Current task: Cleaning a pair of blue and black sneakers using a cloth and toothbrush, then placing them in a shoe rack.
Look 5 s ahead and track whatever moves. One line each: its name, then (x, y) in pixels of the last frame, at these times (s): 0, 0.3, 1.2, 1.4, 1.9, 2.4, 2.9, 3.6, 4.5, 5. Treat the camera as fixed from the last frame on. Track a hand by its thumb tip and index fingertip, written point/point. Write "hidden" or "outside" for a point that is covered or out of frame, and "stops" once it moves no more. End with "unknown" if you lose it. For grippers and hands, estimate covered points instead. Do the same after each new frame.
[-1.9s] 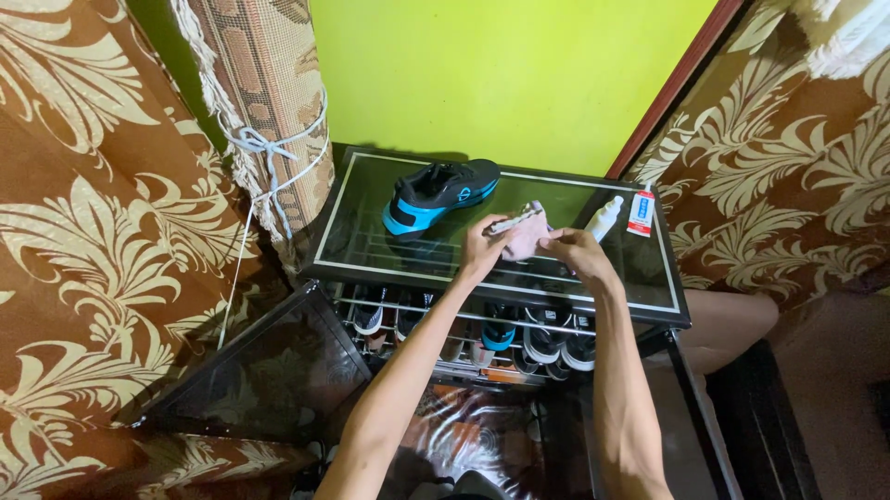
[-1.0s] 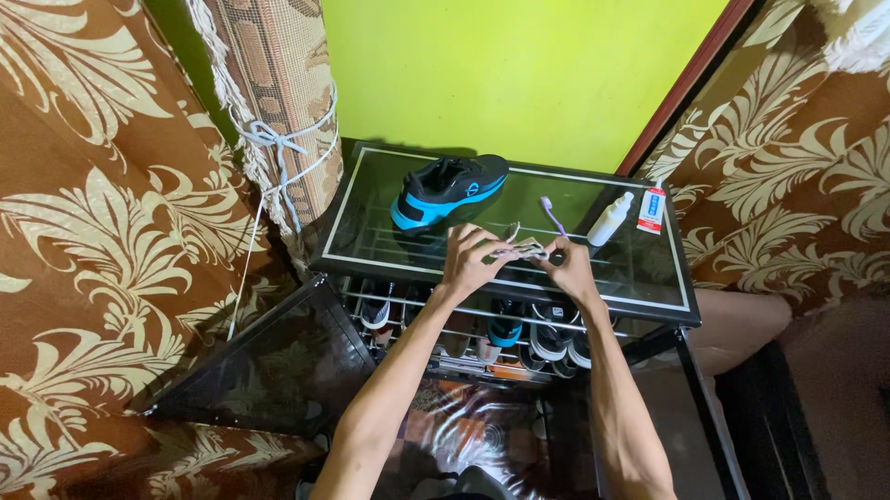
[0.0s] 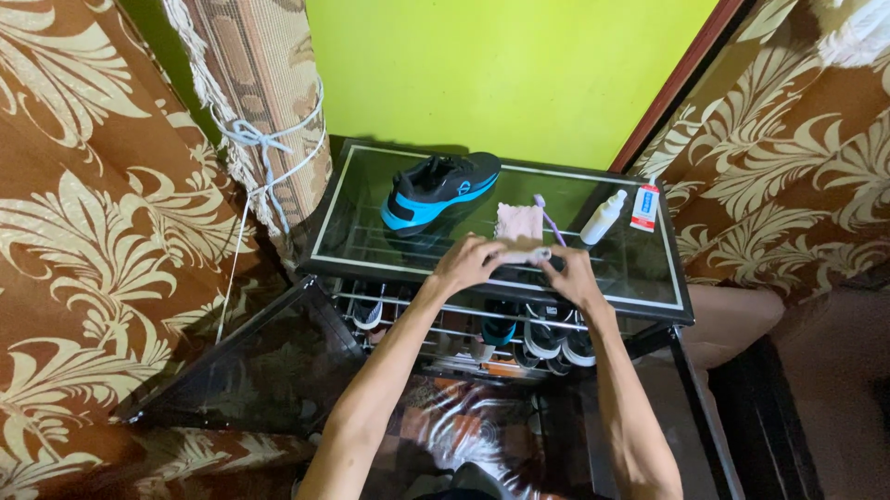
pink cloth: (520, 233) (518, 232) (519, 230) (520, 230) (521, 225) (562, 234) (649, 272) (642, 275) stops
left hand: (500, 258)/(506, 254) (509, 254)/(503, 215) (500, 234)/(503, 220) (501, 234)/(506, 218) (512, 250)/(514, 231) (552, 217)/(539, 212) (620, 284)/(622, 269) (551, 227)/(559, 211) (435, 210)/(430, 183) (445, 220)/(435, 201)
right hand: (541, 265)/(539, 262) (535, 236)/(553, 230) (535, 240)/(537, 232) (534, 246)/(531, 239) (545, 239)/(543, 236) (588, 217)/(590, 209) (668, 258)/(679, 247) (694, 254)/(693, 253) (463, 245)/(463, 204) (459, 252)/(459, 203)

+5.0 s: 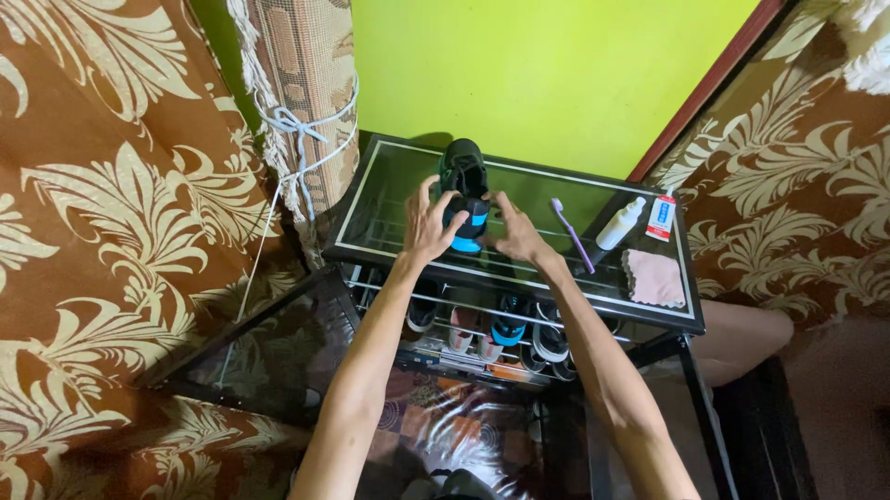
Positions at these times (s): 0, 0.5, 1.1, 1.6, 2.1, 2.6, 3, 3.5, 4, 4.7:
blue and black sneaker: (464, 194) (462, 192) (468, 202) (470, 210) (470, 207) (469, 204) (455, 226) (456, 303) (440, 362) (454, 359)
left hand: (467, 210)/(459, 191) (465, 230)/(454, 200) (471, 258)/(460, 222) (473, 258)/(462, 223) (470, 255)/(459, 223) (469, 259)/(459, 225) (463, 316)/(451, 286) (450, 377)/(450, 359) (437, 431)/(432, 410) (450, 412)/(447, 388)
right hand: (479, 242)/(481, 195) (471, 250)/(472, 208) (476, 272)/(478, 231) (473, 274)/(479, 231) (468, 274)/(476, 234) (469, 276)/(479, 236) (471, 313)/(467, 293) (465, 383)/(462, 365) (455, 443)/(449, 416) (459, 420)/(463, 392)

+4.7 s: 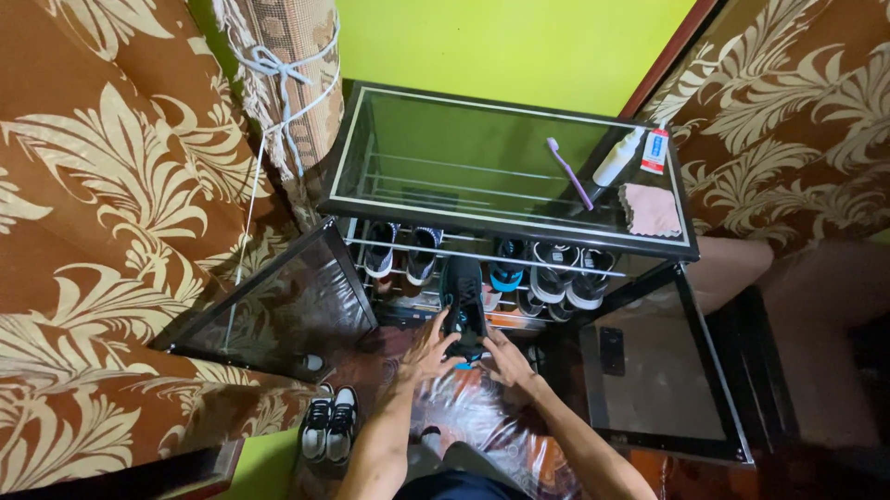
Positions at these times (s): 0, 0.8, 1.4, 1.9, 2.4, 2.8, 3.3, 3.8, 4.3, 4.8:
blue and black sneaker: (463, 308) (470, 287) (479, 270) stops
left hand: (466, 359)/(460, 337) (470, 315)/(465, 299) (478, 288)/(473, 272) (477, 287)/(474, 267) (461, 296)/(468, 283) (433, 289)/(436, 271) (393, 279)/(384, 256) (393, 268)/(394, 255) stops
right hand: (475, 365)/(477, 338) (478, 323)/(477, 300) (489, 300)/(489, 276) (485, 301)/(489, 277) (491, 298)/(496, 271) (479, 301)/(483, 272) (439, 297)/(440, 263) (436, 283)/(433, 267) stops

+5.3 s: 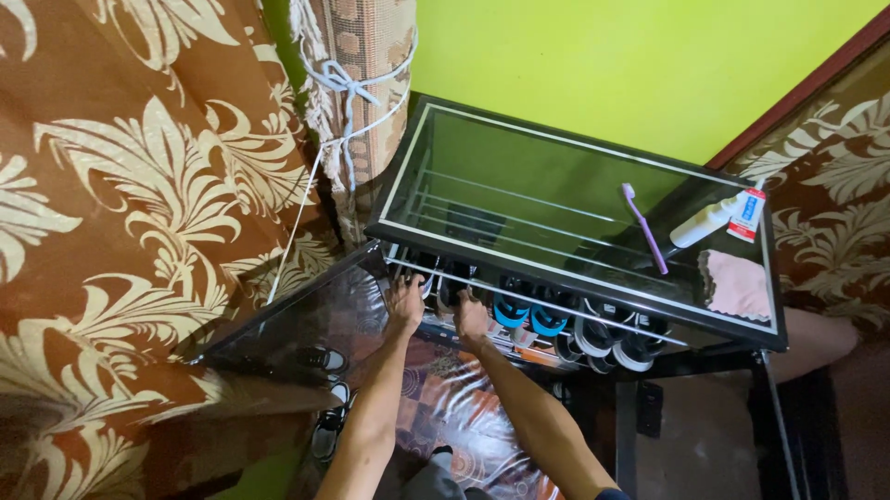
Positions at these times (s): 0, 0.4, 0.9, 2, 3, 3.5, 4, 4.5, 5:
left hand: (423, 286)/(422, 280) (421, 293)/(424, 277) (424, 298)/(427, 272) (580, 358)/(606, 344) (596, 333)/(594, 323) (593, 331)/(591, 321) (535, 322)/(542, 312) (521, 311)/(515, 291) (513, 308)/(513, 289)
right hand: (461, 313)/(458, 296) (463, 313)/(460, 297) (474, 336)/(481, 307) (638, 355)/(650, 352) (616, 349)/(618, 334) (611, 347)/(613, 333) (576, 363)/(591, 346) (545, 323)/(564, 302) (545, 321)/(555, 304)

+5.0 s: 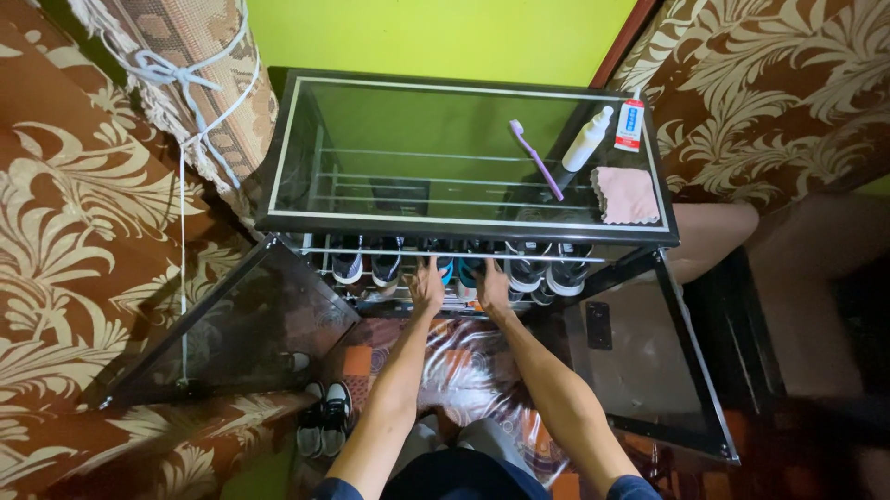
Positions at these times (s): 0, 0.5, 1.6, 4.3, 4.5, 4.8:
black and white sneaker: (335, 418) (335, 418) hidden (380, 478) (391, 451) (393, 412)
left hand: (443, 269)/(438, 250) (441, 274)/(425, 249) (366, 427)/(359, 393) outside/(362, 489) (385, 480)/(383, 469) (392, 457)/(389, 445)
right hand: (475, 273)/(480, 254) (483, 281)/(492, 255) (450, 398)/(441, 383) outside/(387, 489) (398, 481)/(398, 468) (412, 453)/(406, 437)

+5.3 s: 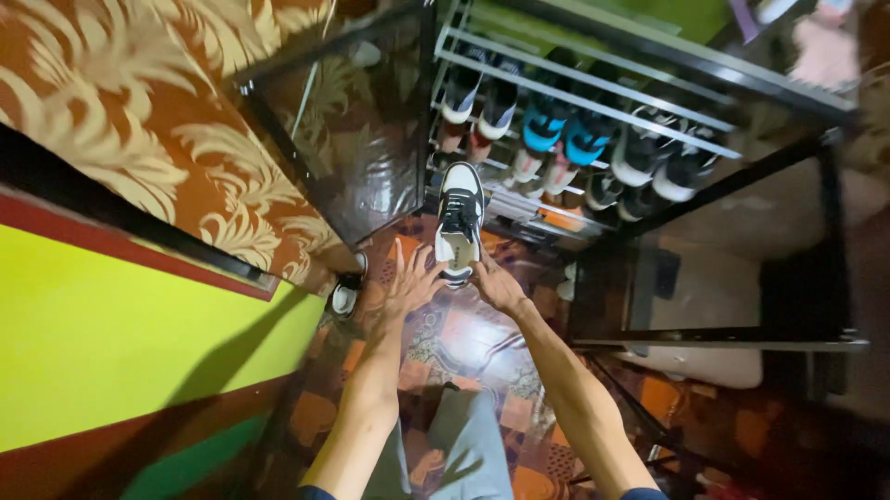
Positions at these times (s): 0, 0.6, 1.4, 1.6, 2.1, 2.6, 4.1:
black and white sneaker: (459, 222) (533, 87) outside outside outside outside outside
left hand: (448, 279)/(445, 262) (516, 183)/(504, 157) (671, 3)/outside outside outside outside (374, 233)/(373, 207)
right hand: (468, 277)/(468, 263) (540, 183)/(543, 156) (689, 28)/outside (689, 7)/outside outside outside (447, 213)/(441, 184)

